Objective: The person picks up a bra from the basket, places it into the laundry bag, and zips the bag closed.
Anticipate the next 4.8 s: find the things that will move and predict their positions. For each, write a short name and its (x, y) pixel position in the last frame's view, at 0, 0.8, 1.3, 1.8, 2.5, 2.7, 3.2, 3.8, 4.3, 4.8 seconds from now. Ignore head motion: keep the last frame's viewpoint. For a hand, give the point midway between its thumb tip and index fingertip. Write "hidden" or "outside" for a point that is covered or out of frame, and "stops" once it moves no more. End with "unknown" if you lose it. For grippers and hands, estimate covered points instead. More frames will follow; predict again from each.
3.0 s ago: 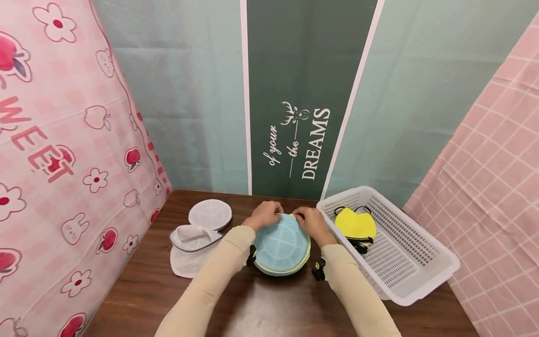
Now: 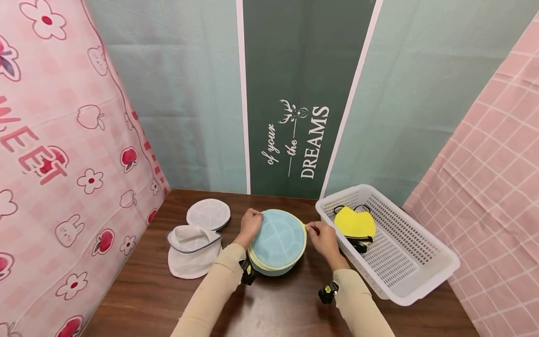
left hand: (265, 217) (259, 218) (259, 219) (263, 212) (283, 207) (287, 208) (284, 216) (279, 216) (273, 215) (260, 216)

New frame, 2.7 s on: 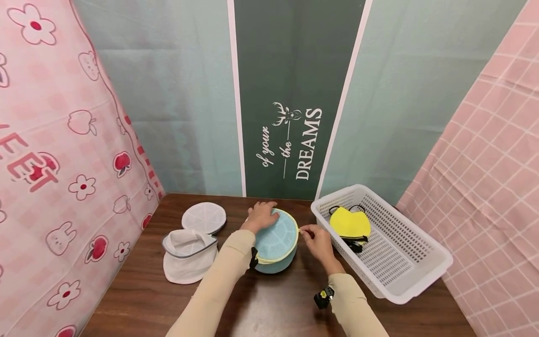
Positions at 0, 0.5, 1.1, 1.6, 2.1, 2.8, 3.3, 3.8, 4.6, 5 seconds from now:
left hand: (282, 210) (280, 218) (275, 217) (269, 217) (255, 218) (249, 219) (253, 219) (260, 214) (284, 215) (280, 220)
right hand: (307, 233) (307, 232) (307, 233) (305, 234) (306, 239) (307, 245) (310, 242) (309, 238) (305, 233) (302, 233)

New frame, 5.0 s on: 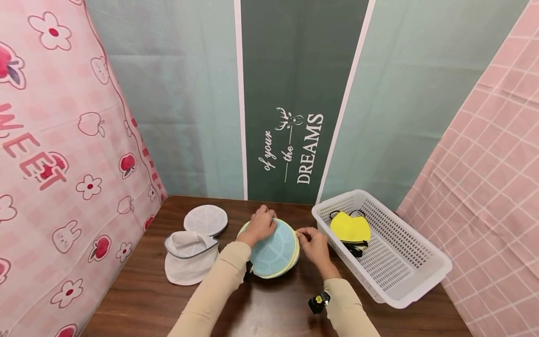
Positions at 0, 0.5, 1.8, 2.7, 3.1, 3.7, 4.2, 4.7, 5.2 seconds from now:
left hand: (281, 222) (279, 224) (269, 225) (265, 224) (258, 222) (253, 222) (254, 221) (265, 212) (268, 215)

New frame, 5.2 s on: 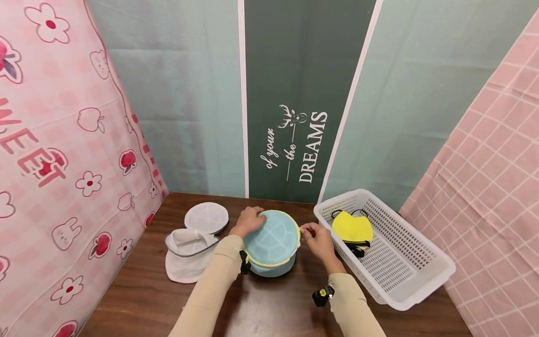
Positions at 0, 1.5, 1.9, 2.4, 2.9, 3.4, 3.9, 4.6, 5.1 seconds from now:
blue mesh laundry bag with yellow zipper: (272, 242) (282, 242) stops
left hand: (269, 214) (264, 217) (266, 219) (267, 221) (272, 234) (269, 241) (251, 237) (235, 234) (218, 235)
right hand: (307, 232) (318, 230) (320, 229) (318, 234) (316, 244) (315, 244) (329, 238) (345, 233) (352, 227)

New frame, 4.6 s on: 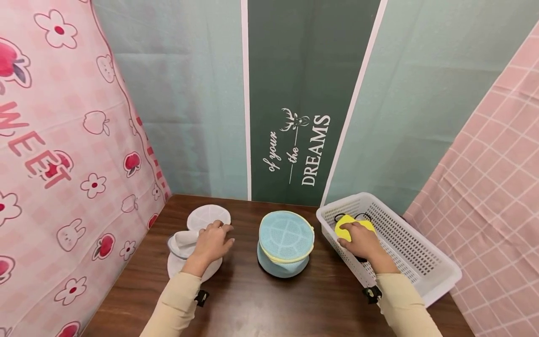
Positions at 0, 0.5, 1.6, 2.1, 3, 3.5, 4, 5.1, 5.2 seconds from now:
white mesh laundry bag: (192, 246) (192, 246) (198, 248) (198, 247) (199, 249) (204, 246) stops
yellow bra with black straps: (352, 227) (352, 227) (356, 234) (356, 233) (356, 233) (356, 233) (357, 232) (368, 225) (368, 224)
left hand: (237, 236) (220, 237) (189, 241) (183, 242) (180, 248) (183, 241) stops
right hand: (347, 236) (355, 231) (372, 227) (379, 233) (374, 244) (372, 246) (376, 245) (388, 235) (388, 233)

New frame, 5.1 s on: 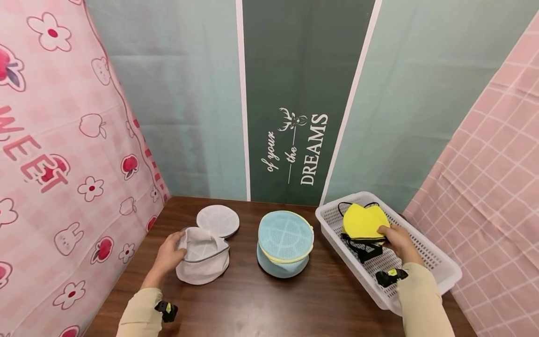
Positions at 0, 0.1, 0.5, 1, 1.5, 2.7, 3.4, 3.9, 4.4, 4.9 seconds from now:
yellow bra with black straps: (365, 225) (366, 224) (369, 218) (365, 215) (351, 212) (312, 213) (296, 206) (276, 208) (257, 211) (247, 207)
left hand: (184, 243) (185, 243) (185, 244) (185, 245) (186, 246) (190, 247) (195, 246) stops
right hand: (387, 234) (388, 232) (392, 226) (387, 222) (373, 220) (333, 221) (313, 216) (294, 216) (275, 219) (264, 214)

